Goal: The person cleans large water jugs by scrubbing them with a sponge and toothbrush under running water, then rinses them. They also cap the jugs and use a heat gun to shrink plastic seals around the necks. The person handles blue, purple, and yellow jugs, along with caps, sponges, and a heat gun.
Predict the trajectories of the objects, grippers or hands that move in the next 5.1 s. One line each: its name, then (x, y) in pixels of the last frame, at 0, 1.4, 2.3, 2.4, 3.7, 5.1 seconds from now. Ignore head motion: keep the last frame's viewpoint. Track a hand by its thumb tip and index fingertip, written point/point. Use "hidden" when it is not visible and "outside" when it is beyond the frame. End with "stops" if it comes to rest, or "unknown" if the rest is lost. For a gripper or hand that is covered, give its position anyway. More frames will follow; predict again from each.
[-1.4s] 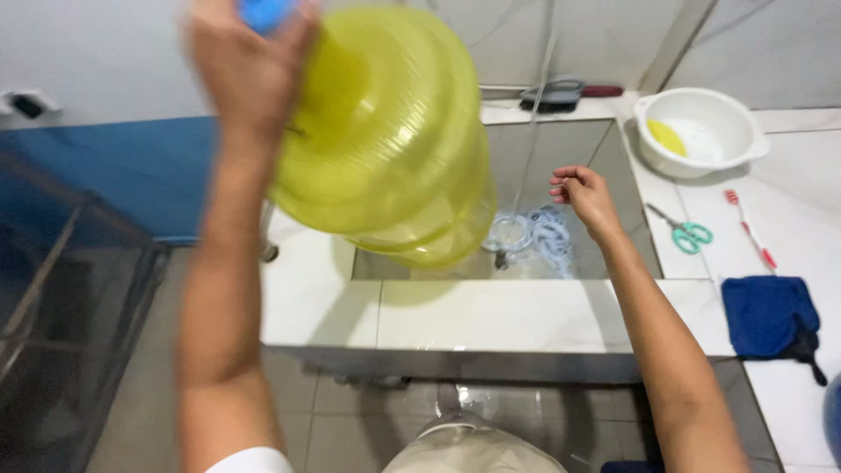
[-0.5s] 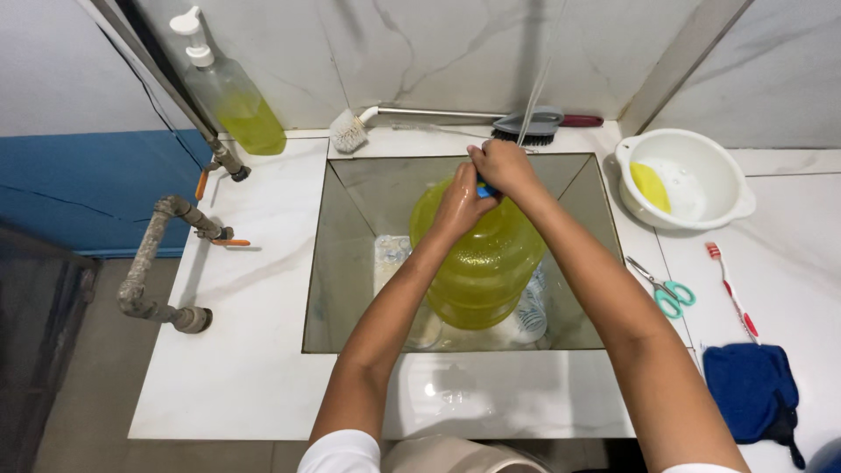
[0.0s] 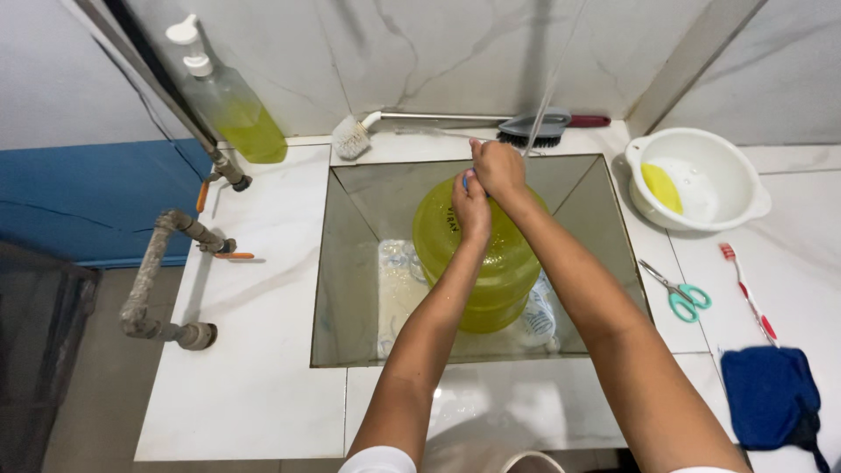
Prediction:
yellow translucent water jug: (478, 252) (494, 244) stops
yellow sponge: (661, 187) (666, 172) (504, 154) (505, 154) (637, 188) (496, 156)
left hand: (469, 166)/(477, 164) (496, 144)/(510, 154) (484, 143)/(493, 147) (492, 140)/(502, 151) (481, 150)/(497, 152) (486, 150)/(489, 144)
right hand: (465, 135)/(477, 161) (658, 185)/(657, 164) (508, 137)/(492, 144) (509, 135)/(495, 142) (631, 178)/(627, 179) (479, 124)/(488, 137)

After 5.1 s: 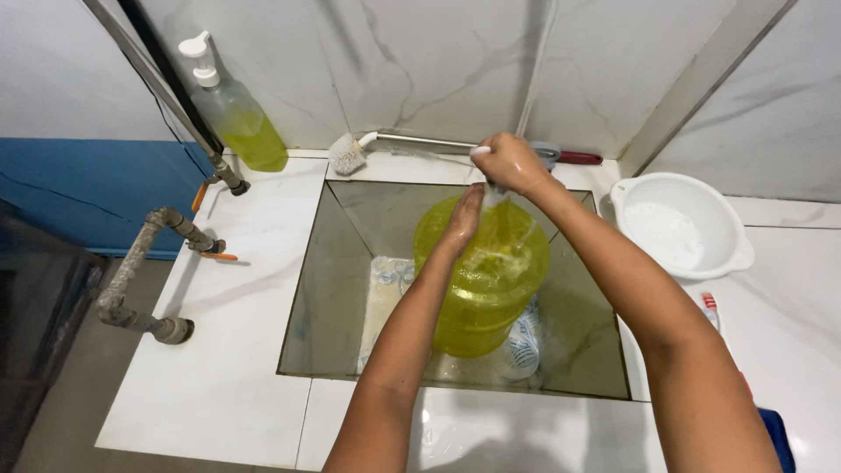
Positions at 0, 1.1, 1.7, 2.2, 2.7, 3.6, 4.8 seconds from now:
yellow translucent water jug: (482, 271) (469, 295) (442, 277) (423, 286) (420, 289) (422, 289) (435, 278)
yellow sponge: (489, 184) (491, 227) (423, 284) (461, 309) (463, 281) (461, 272) (493, 317)
left hand: (483, 177)/(488, 171) (486, 245)/(474, 219) (399, 211)/(392, 217) (364, 222)/(359, 227) (367, 233)/(357, 240) (368, 237)/(357, 234) (396, 221)/(392, 218)
right hand: (476, 152)/(485, 165) (495, 244)/(494, 231) (428, 304)/(421, 288) (467, 291)/(468, 285) (473, 274)/(453, 277) (475, 269)/(453, 276) (497, 289)/(487, 296)

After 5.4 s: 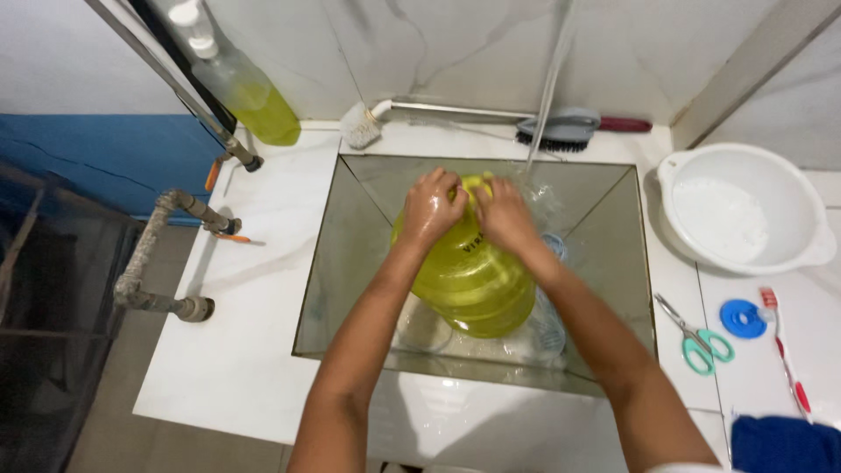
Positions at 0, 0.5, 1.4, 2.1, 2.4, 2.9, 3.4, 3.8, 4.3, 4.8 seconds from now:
yellow translucent water jug: (470, 265) (473, 251) (513, 260) (518, 262) (509, 253) (527, 272) (527, 277) (531, 277) (532, 279) (529, 302)
yellow sponge: (478, 188) (500, 189) (546, 190) (734, 208) stops
red and white toothbrush: (784, 351) (784, 351) (784, 351) (784, 351) (798, 337) (696, 254) (577, 266) (596, 239) (598, 242) (605, 283)
left hand: (461, 186)/(456, 182) (465, 173)/(455, 169) (550, 233)/(522, 181) (558, 221)/(547, 176) (534, 166)/(529, 148) (562, 204)/(576, 215) (558, 197)/(580, 219) (565, 198)/(581, 208) (566, 199)/(589, 218) (603, 259)/(614, 278)
right hand: (476, 209)/(473, 189) (457, 255)/(448, 242) (564, 214)/(551, 196) (775, 228)/(806, 205) (796, 371)/(808, 367) (747, 229)/(740, 227) (592, 251)/(597, 245) (601, 219)/(599, 226) (600, 218)/(596, 228) (638, 233)/(628, 250)

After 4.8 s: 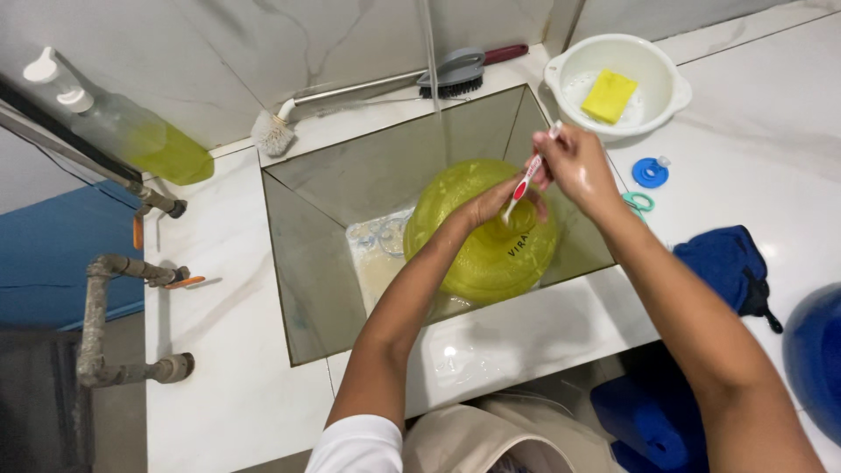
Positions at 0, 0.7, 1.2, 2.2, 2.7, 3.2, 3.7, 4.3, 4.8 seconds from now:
yellow translucent water jug: (482, 234) (482, 231) (485, 230) (490, 230) (483, 237) (482, 236) (472, 218) (424, 210) (445, 206)
red and white toothbrush: (530, 173) (531, 214) (535, 187) (543, 199) (548, 201) (528, 184) (717, 184) (722, 195) (722, 195)
left hand: (526, 170)/(542, 186) (488, 165)/(517, 188) (477, 157)/(522, 176) (511, 170)/(526, 182) (513, 174)/(528, 184) (512, 180)/(517, 173) (488, 146)/(503, 138) (373, 134)/(378, 111) (431, 101)/(438, 101)
right hand: (544, 136)/(543, 154) (541, 185)/(541, 194) (543, 165)/(540, 177) (548, 171)/(551, 181) (536, 193)/(529, 191) (516, 189)/(522, 190) (699, 199)/(706, 177) (407, 73)/(415, 92) (424, 90)/(409, 96)

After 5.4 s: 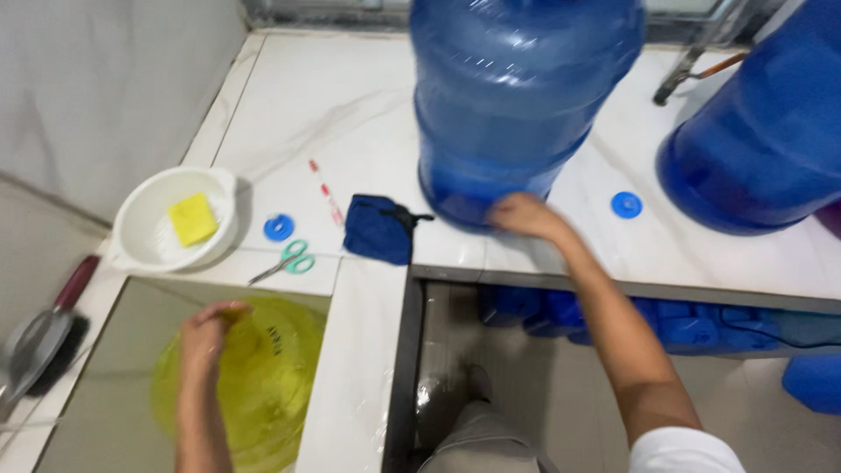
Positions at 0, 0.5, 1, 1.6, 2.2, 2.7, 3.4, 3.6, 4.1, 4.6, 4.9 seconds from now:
yellow translucent water jug: (250, 381) (250, 381) (250, 381) (250, 381) (200, 397) (192, 417) (55, 401) (164, 398) (142, 414) (106, 400) (139, 406)
orange valve lever: (717, 66) (749, 46) (745, 52) (740, 59) hidden hidden hidden hidden hidden hidden hidden
left hand: (222, 317)/(241, 304) (356, 233)/(351, 220) (368, 235)/(366, 223) (220, 282)/(198, 272) (89, 298)/(99, 304) outside/(17, 433) outside outside outside outside outside
right hand: (489, 216)/(492, 221) (659, 87)/(706, 56) (665, 81)/(721, 64) (662, 76)/(704, 65) (269, 280)/(258, 268) (19, 429)/(11, 383) (3, 157)/(25, 166) (157, 193)/(163, 195) (195, 222)/(185, 224) (205, 217)/(197, 222) (198, 217)/(195, 220)

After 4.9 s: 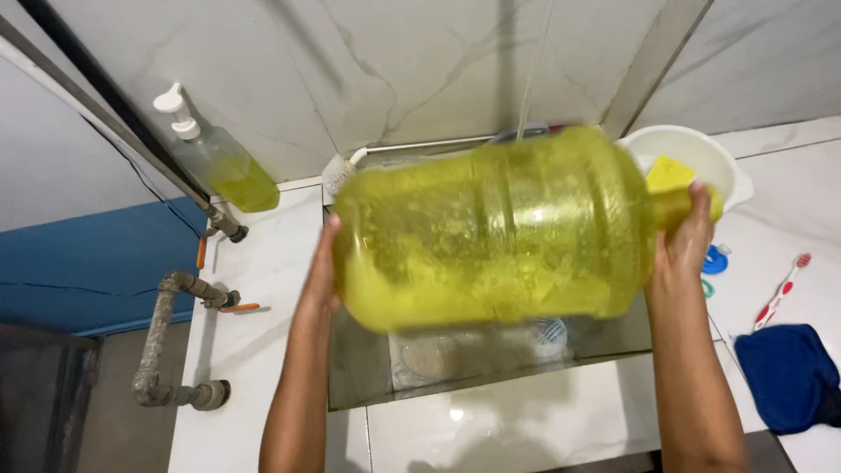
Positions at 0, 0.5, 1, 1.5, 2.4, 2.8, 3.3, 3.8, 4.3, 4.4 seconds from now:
yellow translucent water jug: (497, 230) (477, 207) (468, 257) (467, 261) (415, 328) (466, 294) (505, 279) (497, 276) (488, 274) (476, 264)
orange valve lever: (242, 307) (242, 307) (242, 307) (242, 307) (242, 307) (242, 307) (244, 304) (222, 305) (195, 305) (195, 305)
left hand: (338, 221)/(358, 219) (324, 213)/(345, 209) (330, 227)/(349, 231) (309, 242)/(332, 238) (341, 332)/(336, 347) (423, 298)/(418, 301) (215, 284)/(238, 280) (426, 235)/(406, 222) (483, 235)/(477, 197) (478, 224)/(466, 193)
right hand: (687, 195)/(673, 190) (670, 182)/(656, 179) (637, 184)/(635, 183) (623, 194)/(610, 195) (474, 282)/(461, 295) (507, 259)/(504, 267) (519, 257)/(534, 218) (512, 208)/(508, 199) (491, 177)/(485, 189) (487, 176)/(483, 188)

